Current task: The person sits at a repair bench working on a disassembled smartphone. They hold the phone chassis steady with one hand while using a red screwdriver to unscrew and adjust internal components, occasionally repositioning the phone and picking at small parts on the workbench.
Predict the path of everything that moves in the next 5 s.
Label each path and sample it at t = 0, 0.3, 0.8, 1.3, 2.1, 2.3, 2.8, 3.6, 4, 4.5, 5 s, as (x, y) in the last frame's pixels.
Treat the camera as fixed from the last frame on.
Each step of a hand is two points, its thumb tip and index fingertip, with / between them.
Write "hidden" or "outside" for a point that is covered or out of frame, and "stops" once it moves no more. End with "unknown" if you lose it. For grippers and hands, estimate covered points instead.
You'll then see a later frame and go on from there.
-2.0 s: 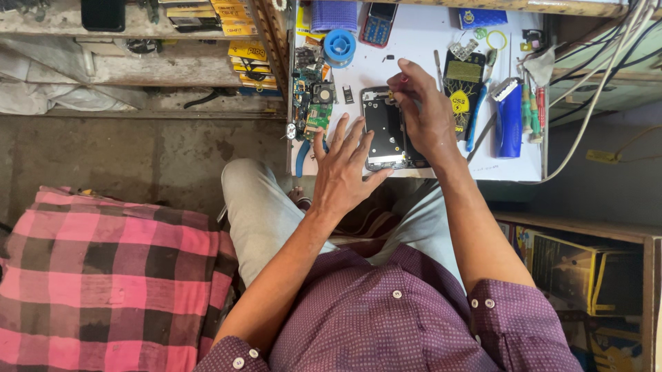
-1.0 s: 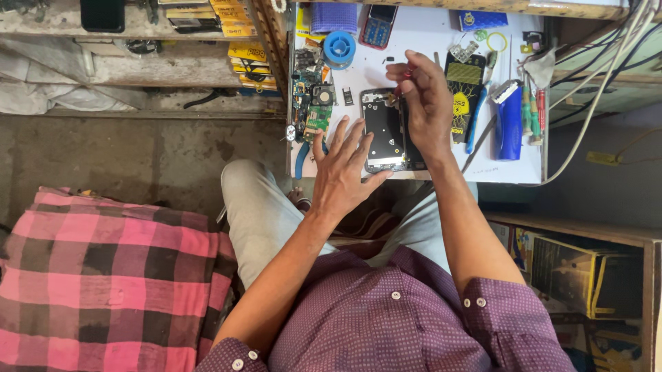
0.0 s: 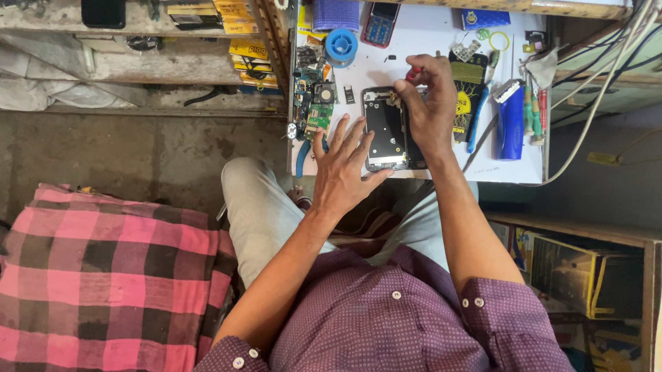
red screwdriver: (410, 76) (411, 75) (413, 76) (412, 74) (418, 76) (421, 74) (421, 74) (426, 72) stops
right hand: (398, 81)/(408, 54) (399, 80)/(409, 52) (402, 82)/(413, 53) (410, 83)/(420, 54) (408, 86)/(422, 55) (407, 87)/(425, 51) (407, 90)/(430, 51) (411, 89)/(436, 46) (412, 89)/(434, 50) (412, 88)/(440, 44) (412, 88)/(442, 44)

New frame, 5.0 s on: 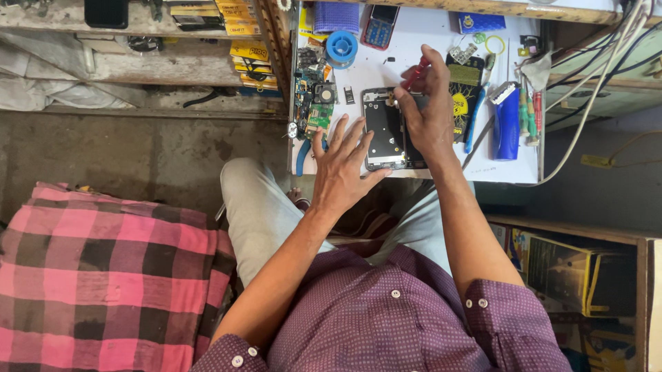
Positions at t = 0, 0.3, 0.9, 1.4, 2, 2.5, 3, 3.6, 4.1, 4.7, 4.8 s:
red screwdriver: (416, 74) (417, 75) (434, 72) (425, 71) (429, 67) (422, 64) (417, 69) (439, 88) (441, 90) (445, 93) (449, 93)
right hand: (401, 90)/(430, 47) (401, 89)/(433, 43) (414, 79)/(460, 38) (406, 82)/(445, 38) (404, 69)/(443, 27) (404, 70)/(430, 26) (405, 84)/(427, 39) (423, 93)/(457, 64) (424, 95)/(459, 68) (428, 96)/(464, 71) (432, 96)/(469, 69)

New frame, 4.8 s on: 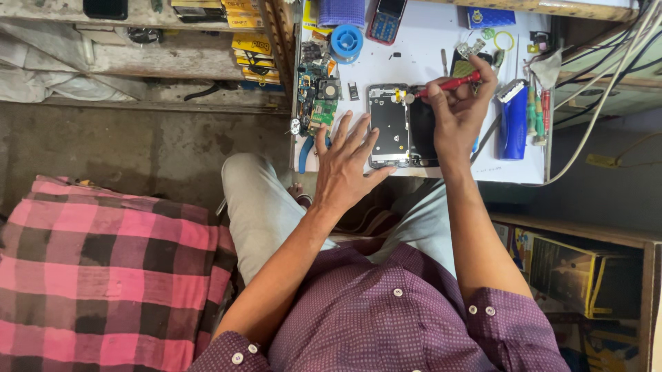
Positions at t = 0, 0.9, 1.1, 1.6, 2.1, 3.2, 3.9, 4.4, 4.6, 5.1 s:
red screwdriver: (450, 84) (428, 109) (436, 109) (446, 109) (436, 81) (426, 81) (401, 80) stops
left hand: (392, 170)/(373, 132) (380, 140)/(377, 135) (355, 134)/(351, 131) (344, 136)/(342, 133) (395, 169)/(371, 126) stops
right hand: (433, 87)/(471, 59) (414, 114)/(443, 80) (423, 113)/(453, 81) (434, 110)/(468, 82) (419, 85)/(456, 52) (410, 84)/(442, 49) (394, 91)/(404, 54) (386, 90)/(385, 57) (386, 92)/(387, 59) (389, 86)/(389, 55)

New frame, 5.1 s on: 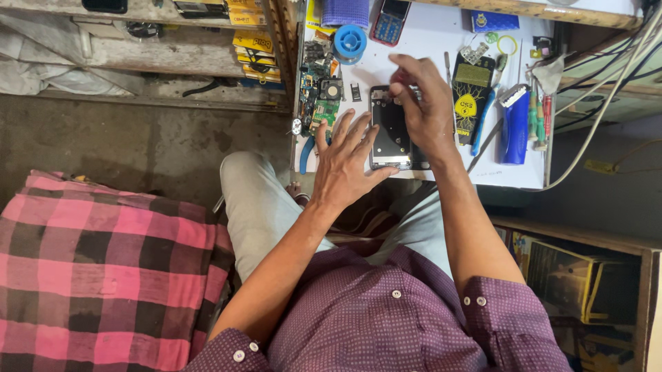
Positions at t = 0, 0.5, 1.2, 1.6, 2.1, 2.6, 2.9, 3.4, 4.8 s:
red screwdriver: (399, 80) (405, 80) (400, 79) (403, 77) (407, 79) (409, 82) (421, 78) (438, 89) (434, 108)
left hand: (395, 171)/(373, 128) (395, 172)/(373, 129) (396, 172)/(373, 129) (396, 171)/(374, 128) (398, 172)/(375, 129) (398, 172)/(375, 129) (398, 170)/(376, 128) (394, 167)/(377, 124) (349, 135)/(346, 132)
right hand: (392, 86)/(393, 55) (395, 87)/(400, 51) (393, 91)/(398, 52) (393, 94)/(402, 53) (396, 95)/(410, 52) (397, 97)/(417, 53) (407, 92)/(439, 47) (423, 99)/(463, 58) (420, 119)/(457, 82)

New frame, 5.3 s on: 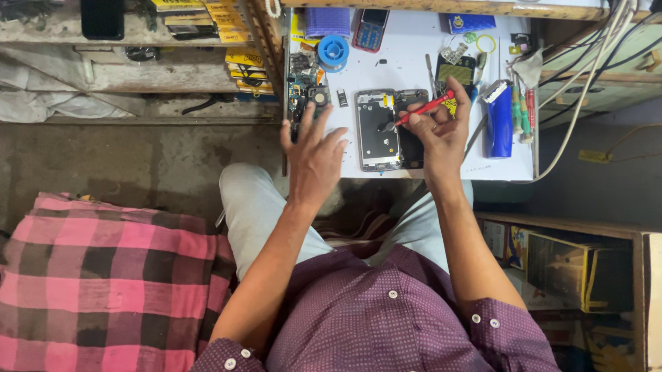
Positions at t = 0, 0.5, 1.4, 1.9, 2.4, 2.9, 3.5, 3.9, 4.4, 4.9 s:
red screwdriver: (426, 107) (408, 86) (401, 82) (390, 81) (363, 89) (356, 89) (362, 88) (375, 89) (380, 86) (385, 84)
left hand: (349, 145)/(345, 133) (386, 172)/(362, 130) stops
right hand: (413, 117)/(449, 80) (390, 92)/(426, 51) (382, 90)/(417, 48) (377, 95)/(397, 51) (361, 100)/(354, 71) (356, 100)/(346, 71) (359, 100)/(354, 68) (367, 101)/(384, 57) (369, 99)/(390, 53) (373, 94)/(402, 47)

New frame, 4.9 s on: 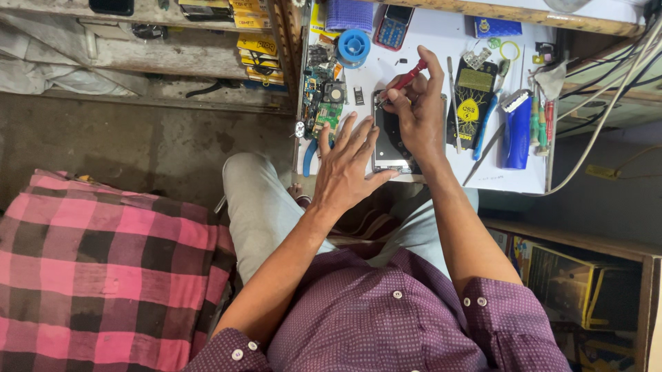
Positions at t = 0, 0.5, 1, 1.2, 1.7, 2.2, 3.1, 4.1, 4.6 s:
red screwdriver: (403, 81) (403, 80) (403, 80) (390, 85) (384, 84) (385, 86) (387, 83) (387, 89) (392, 89)
right hand: (391, 90)/(424, 45) (389, 91)/(422, 47) (388, 91)/(418, 48) (383, 94)/(400, 56) (378, 92)/(380, 65) (380, 95)/(382, 68) (381, 92)/(382, 63) (382, 98)/(385, 63) (385, 104)/(392, 65)

